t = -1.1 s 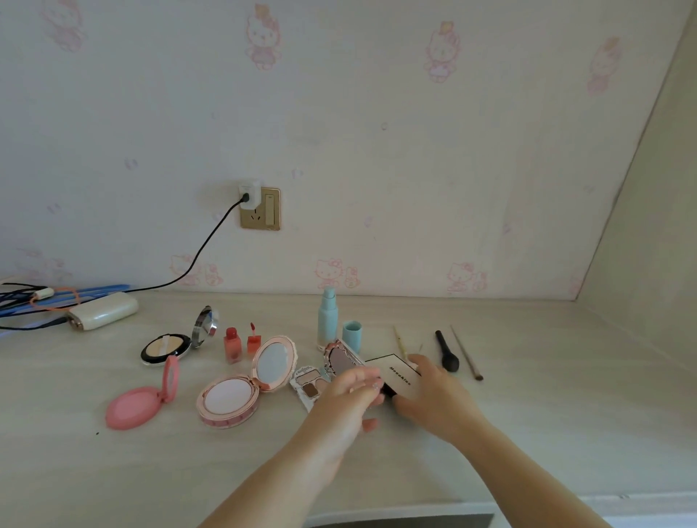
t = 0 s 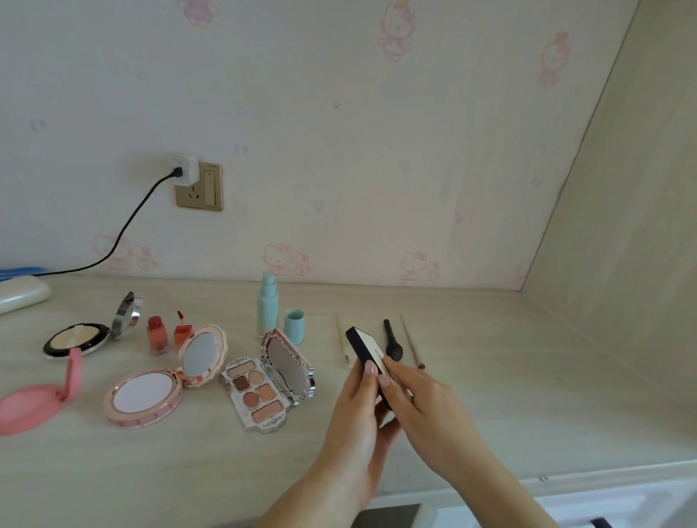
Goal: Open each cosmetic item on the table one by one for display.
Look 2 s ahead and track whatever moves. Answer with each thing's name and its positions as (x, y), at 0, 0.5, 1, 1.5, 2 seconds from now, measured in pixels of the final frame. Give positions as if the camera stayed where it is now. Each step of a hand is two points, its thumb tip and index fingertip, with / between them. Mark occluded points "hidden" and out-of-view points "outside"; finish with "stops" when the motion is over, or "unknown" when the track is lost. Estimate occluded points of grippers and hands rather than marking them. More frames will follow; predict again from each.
black square contour powder compact: (369, 357) (391, 379) (389, 393) (386, 390) (382, 383)
left hand: (373, 364)/(393, 348) (355, 381)/(369, 377) (370, 402)/(377, 395) (368, 405)/(365, 387) (366, 409)/(363, 380)
right hand: (381, 375)/(370, 376) (441, 357)/(416, 369) (438, 365)/(414, 377) (427, 361)/(406, 374) (420, 350)/(401, 363)

